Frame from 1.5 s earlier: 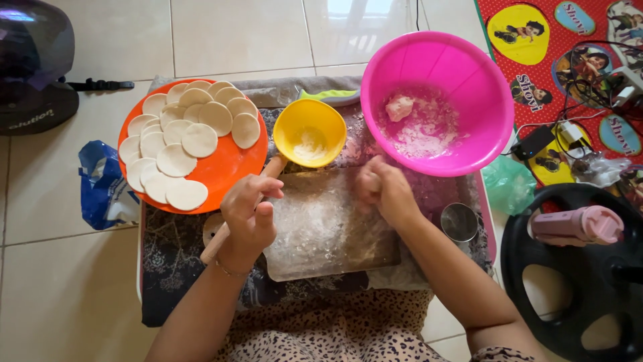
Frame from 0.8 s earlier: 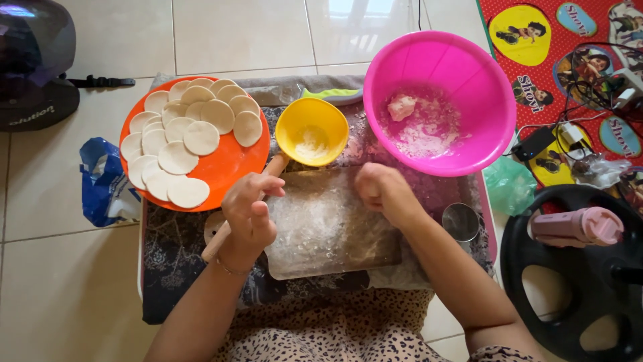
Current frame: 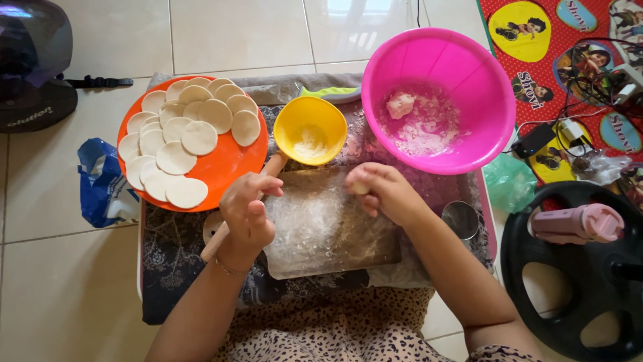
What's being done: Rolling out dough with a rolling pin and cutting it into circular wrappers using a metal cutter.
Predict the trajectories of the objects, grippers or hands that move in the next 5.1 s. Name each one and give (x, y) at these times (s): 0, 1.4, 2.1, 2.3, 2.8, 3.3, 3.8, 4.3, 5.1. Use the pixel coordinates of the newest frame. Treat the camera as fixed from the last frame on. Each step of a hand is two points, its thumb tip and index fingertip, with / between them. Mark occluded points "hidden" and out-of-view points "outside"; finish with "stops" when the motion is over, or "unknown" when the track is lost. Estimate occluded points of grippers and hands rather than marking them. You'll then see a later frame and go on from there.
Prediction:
wooden rolling pin: (242, 208) (242, 208) (256, 204) (256, 206) (260, 213) (258, 208) (265, 207) (319, 216) (318, 212)
small piece of dough: (360, 187) (341, 196) (331, 218) (331, 218) (331, 218) (331, 218) (331, 218) (331, 218) (326, 214)
left hand: (253, 209)/(285, 183) (260, 190)/(254, 186) (260, 222)/(243, 209) (260, 224)/(243, 211) (263, 230)/(247, 219) (256, 231)/(239, 221) (260, 222)/(245, 207) (312, 220)/(309, 204) (288, 188)/(275, 143)
right hand: (360, 167)/(355, 184) (338, 206)/(335, 186) (316, 174)/(329, 188) (295, 189)/(316, 199) (296, 195)/(310, 202) (290, 177)/(308, 179) (314, 167)/(317, 169) (346, 181)/(360, 188) (345, 181)/(349, 158)

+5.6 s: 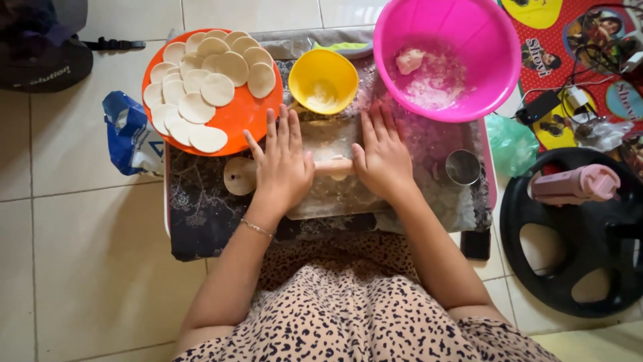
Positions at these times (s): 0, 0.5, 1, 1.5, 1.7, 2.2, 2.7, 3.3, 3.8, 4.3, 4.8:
wooden rolling pin: (332, 167) (335, 173) (334, 155) (336, 171) (337, 178) (334, 160) (334, 155) (339, 182) (410, 137) (397, 130) (314, 158)
small piece of dough: (339, 169) (342, 172) (342, 160) (342, 167) (341, 168) (341, 167) (342, 165) (341, 165) (342, 168) (336, 155) (320, 165)
left hand: (307, 156)/(292, 109) (313, 164)/(299, 119) (314, 127)/(290, 86) (317, 163)/(303, 122) (319, 172)/(306, 131) (315, 135)/(292, 96) (316, 130)/(293, 89) (324, 179)/(314, 145) (339, 163)/(339, 139) (327, 154)/(332, 151) (265, 149)/(276, 135)
right hand: (354, 147)/(364, 113) (357, 149)/(367, 120) (354, 117)/(368, 95) (355, 154)/(365, 124) (356, 166)/(366, 134) (352, 126)/(368, 97) (351, 120)/(367, 93) (351, 193)/(362, 156) (411, 170)/(417, 156) (397, 165)/(409, 150) (348, 170)/(345, 149)

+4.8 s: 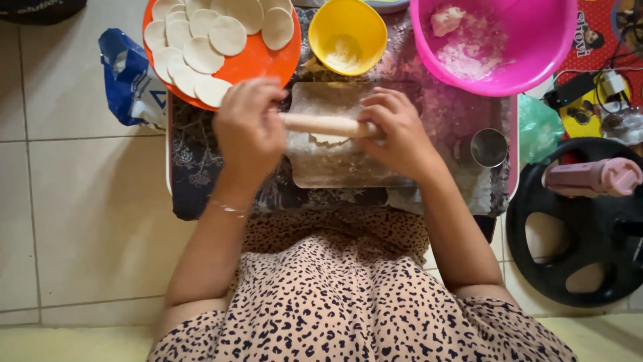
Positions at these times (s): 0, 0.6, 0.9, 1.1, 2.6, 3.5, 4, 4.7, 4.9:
wooden rolling pin: (327, 126) (336, 122) (337, 126) (337, 133) (334, 114) (338, 156) (333, 120) (336, 120) (335, 111)
small piece of dough: (331, 134) (338, 129) (338, 124) (338, 124) (336, 115) (333, 128) (338, 132) (337, 126) (337, 126)
left hand: (273, 111)/(288, 95) (311, 86)/(290, 35) (316, 94)/(296, 44) (318, 112)/(297, 63) (313, 65)/(280, 22) (319, 161)/(314, 145) (324, 126)/(306, 115) (316, 83)/(290, 35) (321, 56)/(285, 15)
right hand: (361, 142)/(361, 119) (362, 92)/(391, 58) (362, 102)/(378, 68) (362, 113)/(378, 80) (364, 66)/(391, 42) (360, 162)/(367, 139) (367, 103)/(376, 93) (368, 89)/(388, 56) (374, 74)/(394, 47)

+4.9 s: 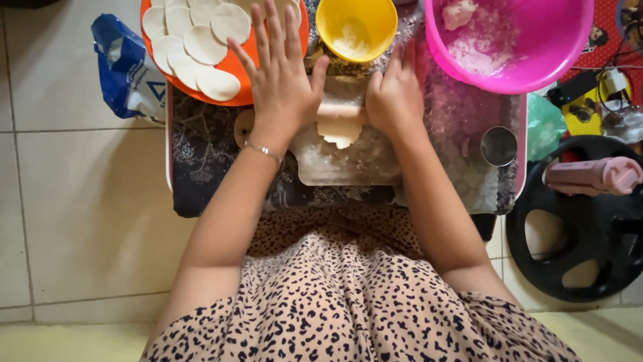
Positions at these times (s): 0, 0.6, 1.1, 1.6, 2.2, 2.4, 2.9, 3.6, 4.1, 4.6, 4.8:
wooden rolling pin: (338, 112) (339, 142) (340, 104) (340, 112) (339, 147) (338, 125) (341, 104) (341, 152) (409, 114) (420, 113) (417, 113)
left hand: (325, 54)/(288, 9) (328, 116)/(295, 68) (327, 40)/outside (327, 63)/(286, 17) (327, 130)/(300, 83) (327, 95)/(296, 47) (327, 44)/outside (330, 146)/(306, 104) (334, 113)/(323, 85) (337, 123)/(328, 112) (335, 115)/(324, 114)
right hand: (379, 74)/(401, 46) (368, 114)/(392, 83) (384, 57)/(406, 38) (380, 70)/(402, 47) (369, 123)/(392, 93) (371, 87)/(398, 58) (383, 59)/(401, 38) (348, 161)/(357, 126) (406, 137)/(421, 127) (417, 136)/(436, 129) (415, 135)/(435, 127)

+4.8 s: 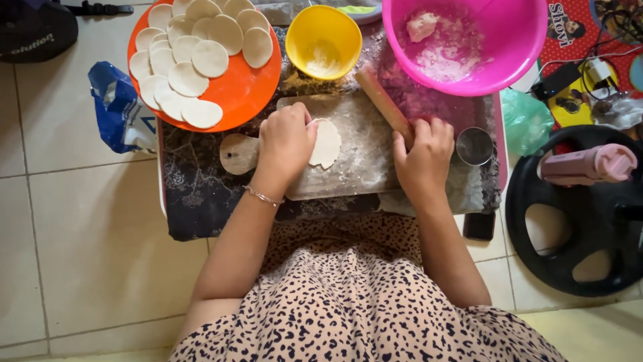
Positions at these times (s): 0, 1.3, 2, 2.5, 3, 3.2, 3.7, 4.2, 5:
wooden rolling pin: (393, 114) (394, 115) (394, 115) (392, 109) (321, 148) (326, 150) (328, 128) (335, 161) (331, 131)
small piece of dough: (320, 143) (317, 139) (305, 127) (339, 145) (329, 145) stops
left hand: (316, 125)/(305, 126) (307, 137)/(294, 113) (296, 112)/(283, 87) (336, 128)/(334, 100) (294, 102)/(276, 72) (315, 113)/(286, 76) (314, 68)/(282, 31) (324, 147)/(297, 107) (324, 101)/(288, 60)
right hand: (394, 135)/(411, 125) (330, 134)/(337, 126) (340, 133)/(345, 124) (391, 124)/(408, 105) (353, 154)/(345, 137) (342, 147)/(347, 124) (349, 89)/(364, 63) (353, 156)/(366, 117) (344, 110)/(360, 74)

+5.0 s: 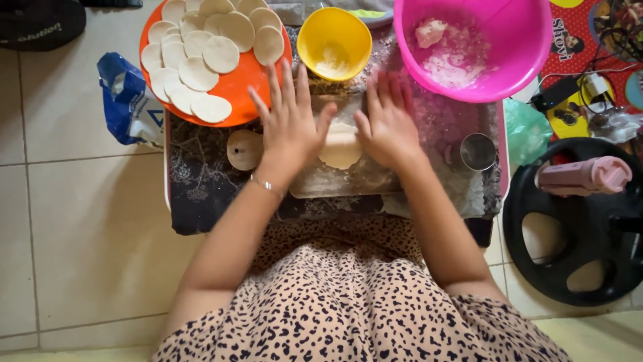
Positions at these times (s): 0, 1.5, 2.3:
wooden rolling pin: (340, 136) (387, 125) (387, 125)
round metal cutter: (477, 152) (477, 152) (338, 138)
left hand: (335, 106)/(301, 65) (342, 144)/(343, 126) (315, 133)/(322, 124)
right hand: (353, 116)/(370, 81) (449, 162)/(501, 139) (336, 153)/(339, 98)

